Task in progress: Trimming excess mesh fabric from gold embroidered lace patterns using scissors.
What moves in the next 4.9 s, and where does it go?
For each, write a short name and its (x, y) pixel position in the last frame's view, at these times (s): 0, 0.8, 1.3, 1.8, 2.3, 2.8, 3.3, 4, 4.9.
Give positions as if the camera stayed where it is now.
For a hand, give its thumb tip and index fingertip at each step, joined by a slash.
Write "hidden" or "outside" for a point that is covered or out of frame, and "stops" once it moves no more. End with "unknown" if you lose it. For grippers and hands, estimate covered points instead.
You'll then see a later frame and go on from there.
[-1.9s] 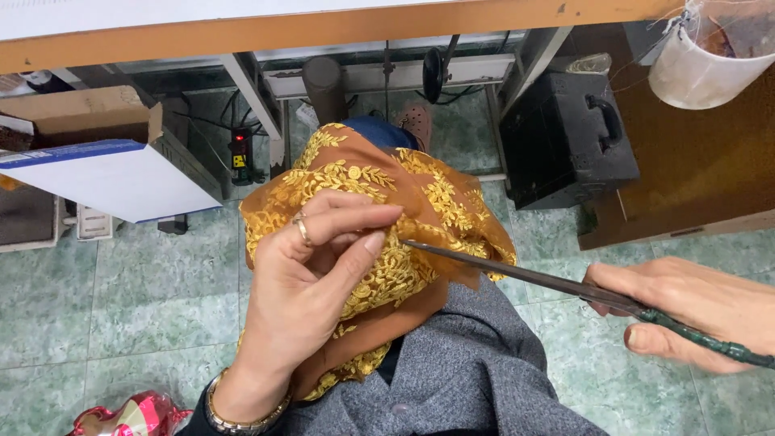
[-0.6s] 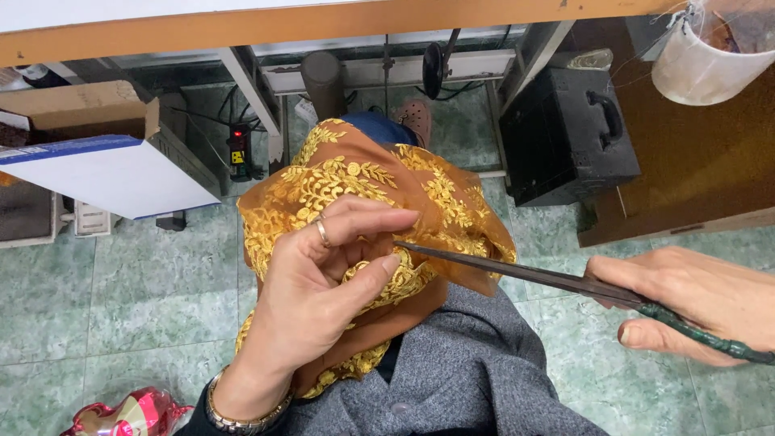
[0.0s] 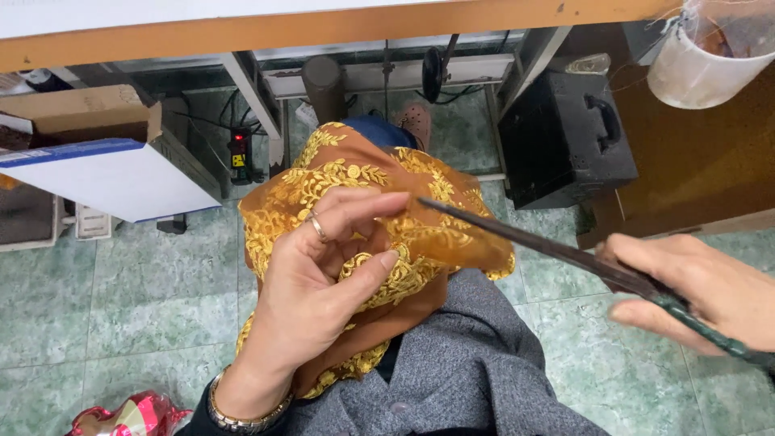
large scissors with green-wrapped handles: (596, 265) (543, 141) (627, 101) (592, 126) (551, 131) (525, 135) (532, 137) (539, 176) (629, 272)
brown mesh fabric with gold embroidered lace: (373, 245) (376, 255) (367, 257) (386, 277) (394, 282) (395, 275) (396, 270) (393, 256) (383, 250)
left hand: (394, 253)/(406, 203) (379, 284)/(382, 215) (350, 327)/(396, 306) (449, 240)/(445, 219) (435, 177)/(434, 176) (407, 204)/(435, 209) (377, 226)/(414, 249) (434, 217)/(433, 175) (434, 218)/(430, 170)
right hand: (605, 312)/(604, 279) (480, 232)/(513, 227) (531, 189)/(570, 193) (509, 246)/(558, 243) (494, 241)/(548, 244) (489, 241)/(539, 239) (496, 233)/(539, 231) (549, 250)/(547, 234) (661, 324)/(679, 302)

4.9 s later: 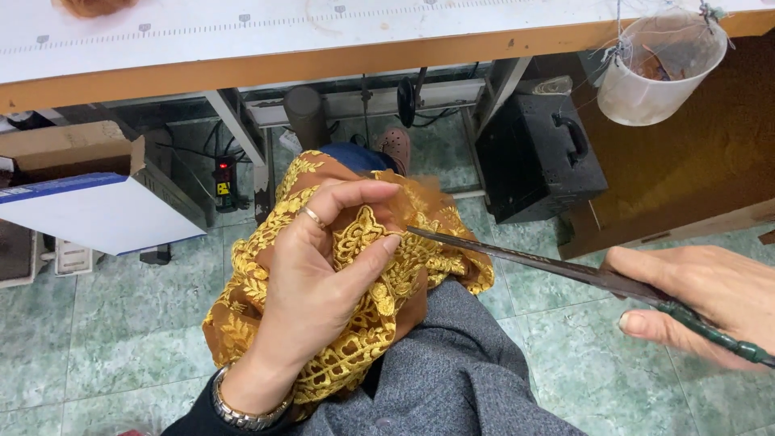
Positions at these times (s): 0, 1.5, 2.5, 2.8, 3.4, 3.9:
large scissors with green-wrapped handles: (590, 276) (587, 285) (580, 292) (572, 298) (563, 295) (560, 297)
left hand: (397, 235)/(390, 191) (409, 256)/(416, 208) (402, 254)/(415, 203) (401, 253)/(401, 198) stops
right hand: (620, 324)/(637, 302) (621, 328)/(635, 310) (608, 334)/(620, 322) (593, 337)/(605, 332) (576, 331)/(593, 328) (580, 335)/(591, 332)

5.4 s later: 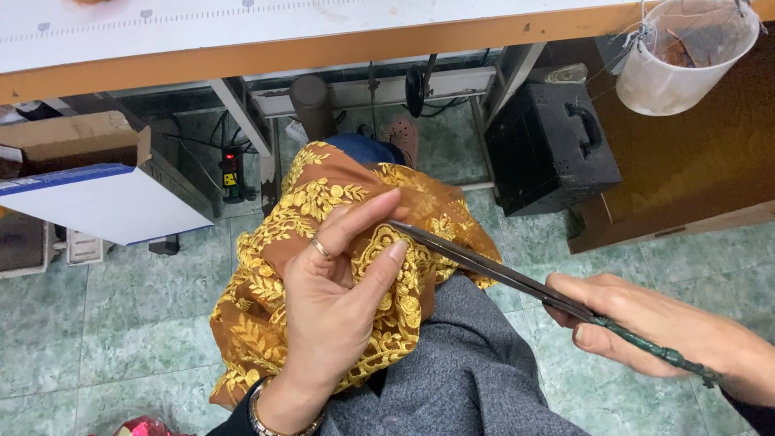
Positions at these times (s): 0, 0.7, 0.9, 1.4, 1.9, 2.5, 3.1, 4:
large scissors with green-wrapped handles: (551, 297) (552, 297) (551, 298) (556, 300) (567, 296) (574, 298) (578, 299) (586, 301)
brown mesh fabric with gold embroidered lace: (356, 260) (354, 259) (351, 259) (343, 263) stops
left hand: (404, 246)/(394, 195) (405, 246)/(392, 195) (404, 246)/(390, 194) (403, 250)/(397, 203) (402, 260)/(404, 212) (396, 266)/(410, 219) (399, 267)/(412, 222) (397, 275)/(425, 231)
right hand: (574, 335)/(571, 334) (571, 336)/(579, 337) (574, 336)/(576, 337) (593, 338)/(561, 298) (592, 330)/(576, 315) (592, 332)/(605, 328) (588, 332)/(607, 329) (608, 338)/(612, 330)

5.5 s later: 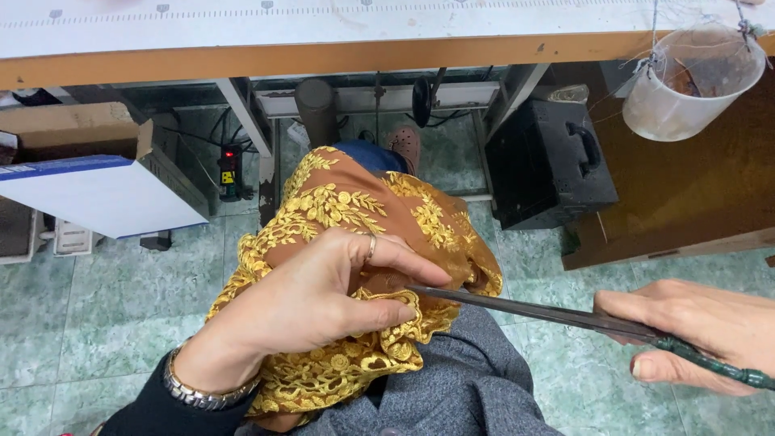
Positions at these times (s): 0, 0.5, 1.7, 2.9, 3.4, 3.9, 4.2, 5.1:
left hand: (419, 313)/(449, 282) (413, 316)/(450, 285) (408, 334)/(454, 307) (412, 340)/(463, 311) (416, 336)/(466, 291) (417, 333)/(468, 280) stops
right hand: (621, 366)/(630, 349) (622, 372)/(624, 349) (635, 380)/(635, 355) (640, 384)/(638, 356) (644, 384)/(640, 355) (641, 384)/(641, 356) (644, 386)/(641, 357) (648, 386)/(641, 359)

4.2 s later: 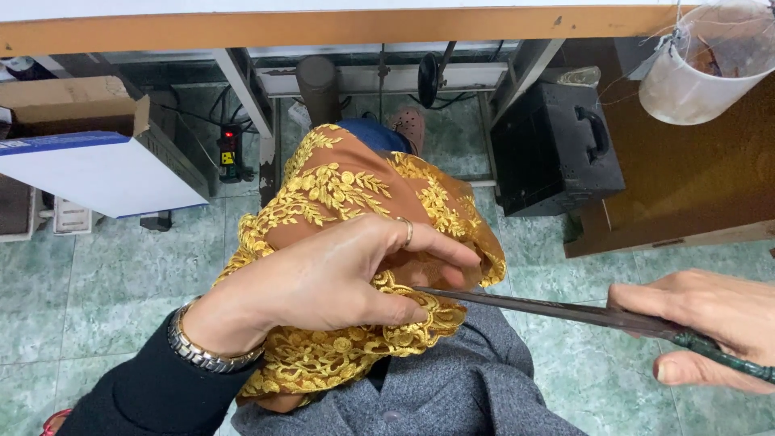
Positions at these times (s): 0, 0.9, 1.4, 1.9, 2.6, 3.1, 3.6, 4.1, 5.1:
large scissors with green-wrapped handles: (602, 316) (605, 316) (598, 317) (595, 316) (594, 317) (595, 319) (605, 323) (526, 170) (667, 91)
brown mesh fabric with gold embroidered lace: (366, 259) (366, 258) (366, 258) (365, 258) (363, 258) (362, 259) (362, 260) (364, 221) (404, 290)
left hand: (426, 314)/(478, 262) (429, 310)/(479, 258) (434, 308)/(485, 254) (437, 312)/(487, 257) (436, 320)/(488, 271) (432, 325)/(487, 276) (430, 320)/(485, 270) (505, 270)/(510, 245) unknown
right hand: (654, 373)/(650, 344) (658, 374)/(650, 346) (644, 371)/(645, 346) (640, 371)/(638, 343) (643, 373)/(643, 345) (648, 376)/(648, 345) (640, 376)/(640, 345) (480, 287)/(492, 195) (556, 177)/(591, 176)

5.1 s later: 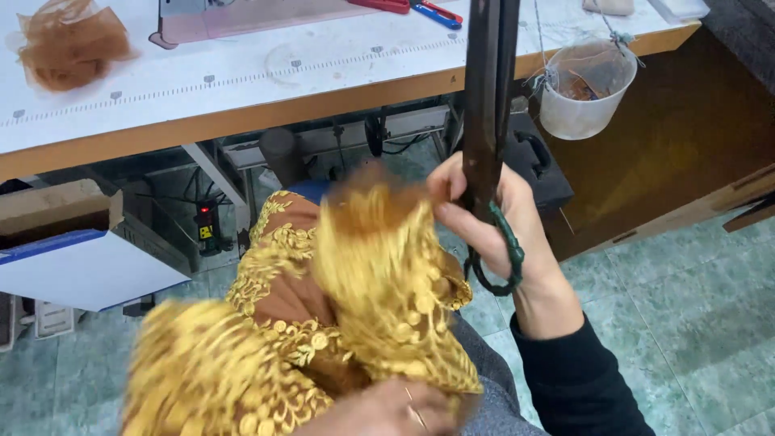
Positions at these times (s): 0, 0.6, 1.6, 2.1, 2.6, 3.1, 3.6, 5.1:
large scissors with green-wrapped handles: (487, 133) (502, 153) (400, 186) (411, 179) (402, 176) (406, 169) (404, 171) (534, 290)
brown mesh fabric with gold embroidered lace: (333, 315) (344, 315) (317, 334) (320, 333) (321, 322) (326, 320) (326, 321) (320, 318)
right hand: (435, 204)/(455, 200) (437, 240)/(458, 231) (384, 297)/(378, 256) (390, 267)/(419, 256) (392, 255)/(416, 244) (397, 248)/(416, 238) (394, 245)/(416, 240) (540, 322)/(564, 316)

